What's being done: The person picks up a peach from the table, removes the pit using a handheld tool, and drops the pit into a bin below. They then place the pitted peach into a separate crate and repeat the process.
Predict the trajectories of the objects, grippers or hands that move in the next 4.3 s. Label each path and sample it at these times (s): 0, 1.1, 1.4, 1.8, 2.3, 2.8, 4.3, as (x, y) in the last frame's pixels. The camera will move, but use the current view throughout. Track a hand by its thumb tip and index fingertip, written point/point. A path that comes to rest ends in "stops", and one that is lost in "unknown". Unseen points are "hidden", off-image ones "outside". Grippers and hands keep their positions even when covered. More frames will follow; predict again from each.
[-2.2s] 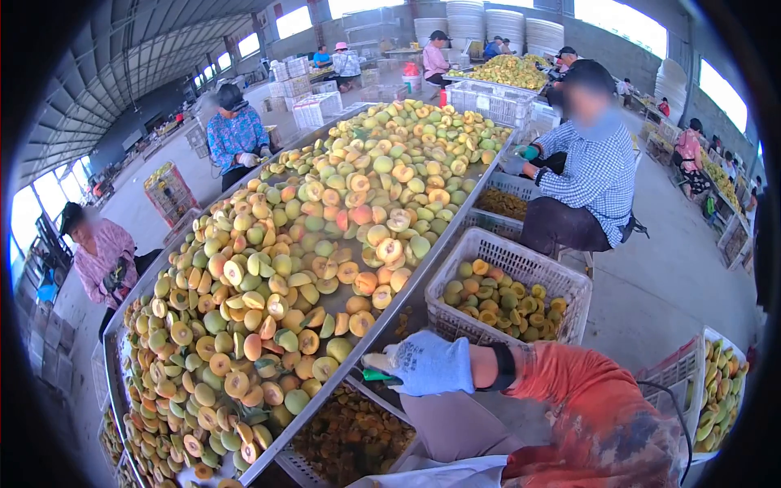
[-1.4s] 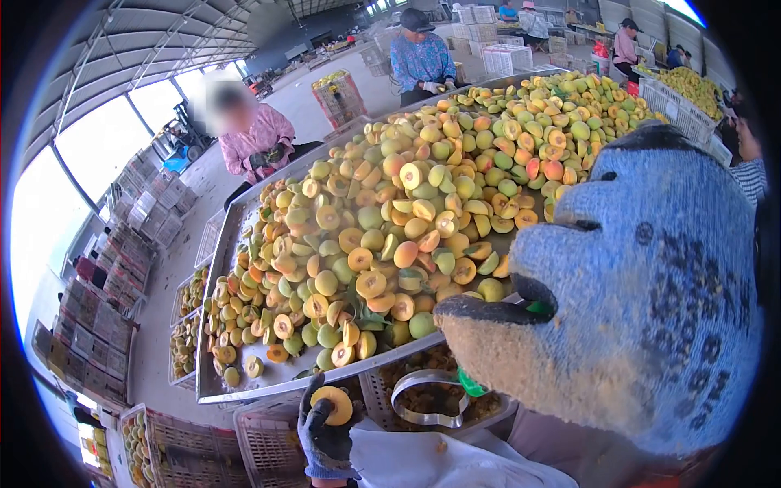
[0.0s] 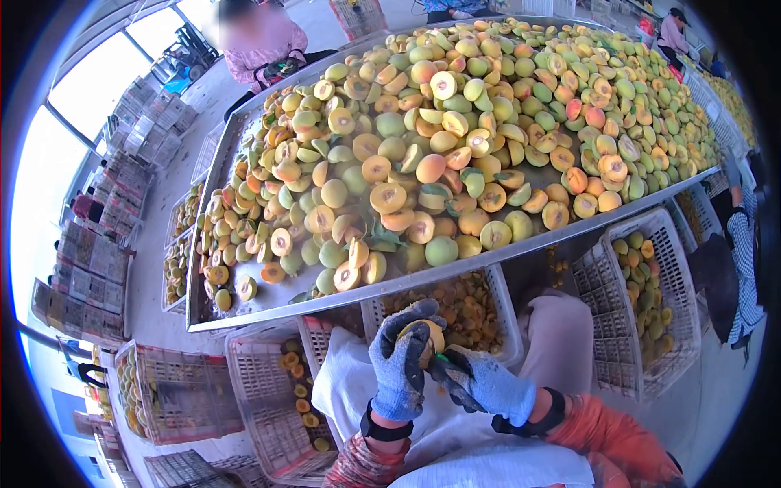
green-handled pitting tool: (441, 360) (460, 353) (462, 345) (448, 345) (470, 306) (455, 333) (477, 327)
yellow peach half: (426, 340) (444, 328) (447, 321) (439, 323) (431, 283) (424, 330) hidden
left hand: (422, 328)/(422, 308) (444, 301)/(454, 302) (439, 293)/(450, 297) (435, 294)/(448, 300) (411, 273)/(422, 259) (408, 302)/(435, 297) (380, 257)/(354, 231)
right hand: (437, 376)/(438, 360) (475, 379)/(444, 369) (469, 370)/(447, 360) (451, 372)/(441, 350) (465, 324)/(465, 317) (455, 350)/(460, 320) (473, 347)/(480, 325)

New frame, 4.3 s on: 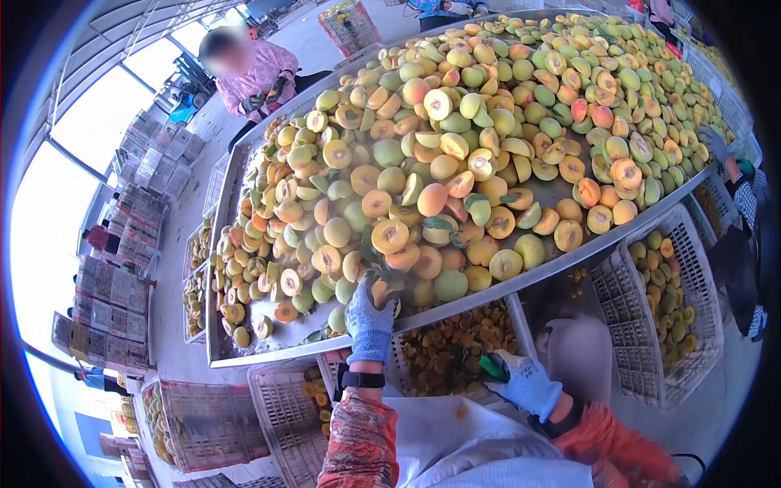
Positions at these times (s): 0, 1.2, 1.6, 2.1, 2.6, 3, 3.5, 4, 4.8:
green-handled pitting tool: (488, 364) (473, 376) (459, 394) (462, 433) (458, 402) (462, 402) (481, 383) (477, 362) (445, 383)
small orange peach half: (379, 292) (416, 381) (441, 396) (443, 407) (443, 391) (445, 389) (404, 382) hidden hidden
orange peach half: (358, 318) (358, 318) (358, 318) (358, 318) (358, 318) (358, 318) (358, 318) (357, 314) (367, 369)
left hand: (387, 296)/(359, 273) (399, 364)/(417, 350) (426, 374)/(444, 361) (429, 387)/(440, 374) (428, 365)/(439, 361) (436, 363)/(444, 363) (377, 357)/(403, 359) (355, 320)/(334, 308) (340, 353)/(366, 331)
right hand: (484, 384)/(491, 360) (474, 392)/(479, 362) (457, 410)/(465, 392) (455, 416)/(450, 439) (456, 419)/(460, 405) (461, 418)/(458, 418) (487, 393)/(468, 402) (474, 381)/(484, 361) (447, 404)/(454, 377)

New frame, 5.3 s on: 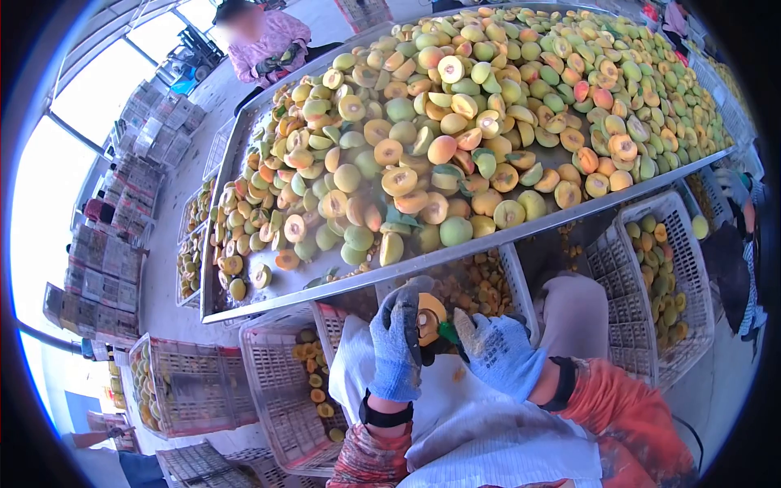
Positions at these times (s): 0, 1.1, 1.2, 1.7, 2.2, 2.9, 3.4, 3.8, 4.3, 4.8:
green-handled pitting tool: (445, 331) (449, 333) (449, 331) (456, 351) (468, 344) (480, 338) (473, 309) (478, 315) (485, 308) (490, 294)
orange peach half: (428, 318) (430, 322) (429, 319) (443, 329) (441, 319) (458, 311) (454, 292) (334, 292) hidden hidden
yellow-green peach half: (390, 249) (390, 249) (390, 249) (390, 249) (390, 249) (390, 249) (390, 249) (390, 249) (386, 242) (451, 299)
left hand: (431, 312)/(421, 285) (407, 303)/(418, 292) (407, 301)/(420, 291) (443, 319)/(438, 300) (432, 303)/(435, 285) (439, 276)/(473, 276) (438, 253)/(463, 267) (322, 270)/(322, 263) (401, 253)/(380, 238) (437, 315)/(438, 274)
right hand: (465, 345)/(458, 311) (463, 355)/(460, 322) (463, 351)/(461, 319) (459, 367)/(462, 342) (473, 381)/(454, 368) (490, 372)/(464, 370) (472, 341)/(462, 319) (486, 333)/(487, 308) (481, 331)/(488, 307) (491, 297)/(469, 300)

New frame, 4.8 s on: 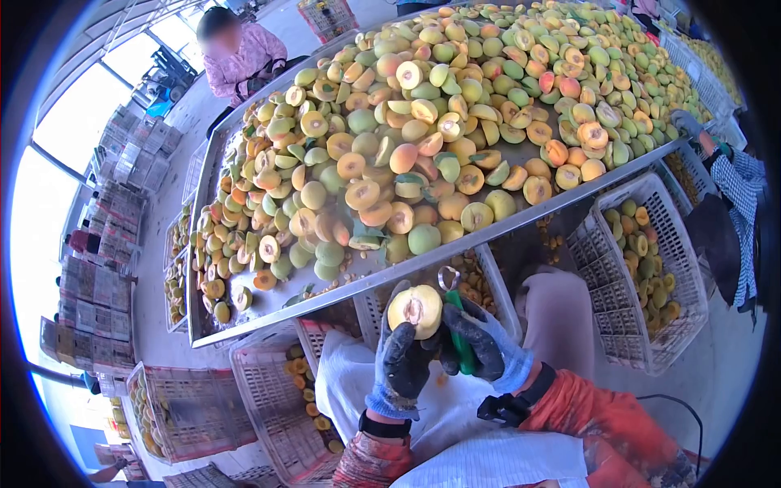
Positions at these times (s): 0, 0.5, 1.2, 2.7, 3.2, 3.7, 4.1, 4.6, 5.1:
green-handled pitting tool: (454, 303) (438, 348) (433, 388) (440, 362) (443, 360) (435, 356) (425, 336) stops
yellow-green peach half: (415, 311) (419, 343) (408, 380) (428, 352) (429, 345) (422, 342) (414, 314) stops
left hand: (400, 329)/(402, 287) (397, 327)/(408, 309) (412, 377)/(406, 344) (411, 333)/(411, 322) (411, 323)/(411, 309) (402, 311)/(405, 303) (393, 292)/(399, 285) (383, 292)/(395, 286) (399, 294)/(402, 286)
right hand: (455, 306)/(435, 310) (438, 366)/(453, 349) (433, 407)/(442, 382) (436, 379)/(445, 381) (453, 386)/(451, 350) (448, 382)/(445, 356) (429, 364)/(432, 326) (434, 368)/(430, 327) (435, 372)/(431, 348)

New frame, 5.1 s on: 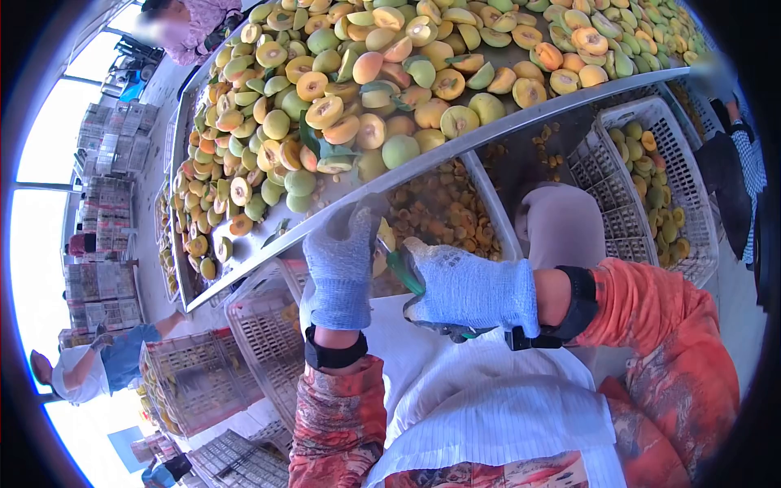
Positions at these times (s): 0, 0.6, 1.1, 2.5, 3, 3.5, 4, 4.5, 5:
green-handled pitting tool: (397, 264) (388, 248) (398, 250) (398, 288) (411, 277) (438, 224) (422, 246) (405, 267) (409, 236)
yellow-green peach half: (384, 242) (376, 221) (380, 230) (392, 248) (395, 241) (351, 237) (387, 253) (384, 241) (288, 285)
left hand: (364, 212)/(368, 204) (346, 190)/(353, 180) (365, 203)/(366, 185) (371, 221)/(381, 210) (378, 208)/(399, 206) (320, 229)/(339, 205) (363, 234)/(392, 222) (341, 222)/(380, 198) (259, 272)/(270, 254)
right hand: (412, 308)/(408, 277) (411, 284)/(404, 252) (425, 288)/(408, 232) (399, 333)/(400, 311) (424, 315)/(397, 299) (430, 249)/(439, 238) (424, 272)/(425, 231) (409, 299)/(417, 262) (410, 266)/(406, 243)

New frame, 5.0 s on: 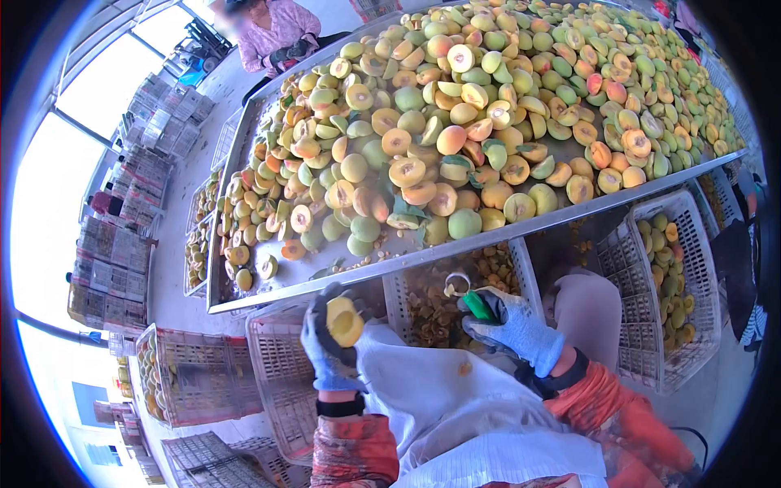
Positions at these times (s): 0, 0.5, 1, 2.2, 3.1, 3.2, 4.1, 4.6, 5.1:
green-handled pitting tool: (473, 303) (486, 324) (458, 305) (493, 308) (471, 348) (468, 350) (469, 342) (464, 324) (435, 336)
green peach half: (365, 228) (368, 223) (384, 284) (470, 326) (459, 335) (461, 332) (449, 335) (455, 315) (420, 329)
left hand: (320, 302)/(332, 289) (383, 232)/(352, 205) (348, 264)/(385, 250) (454, 300)/(472, 291) (455, 313)/(462, 292) (449, 312)/(452, 292) (444, 310)/(451, 298) (443, 296)/(444, 277) (411, 315)/(406, 290)
right hand: (471, 328)/(468, 308) (487, 340)/(489, 317) (465, 330)/(469, 293) (490, 337)/(495, 308) (472, 372)/(477, 349) (468, 375)/(466, 360) (473, 353)/(465, 357) (487, 349)/(482, 310) (460, 364)/(450, 332)

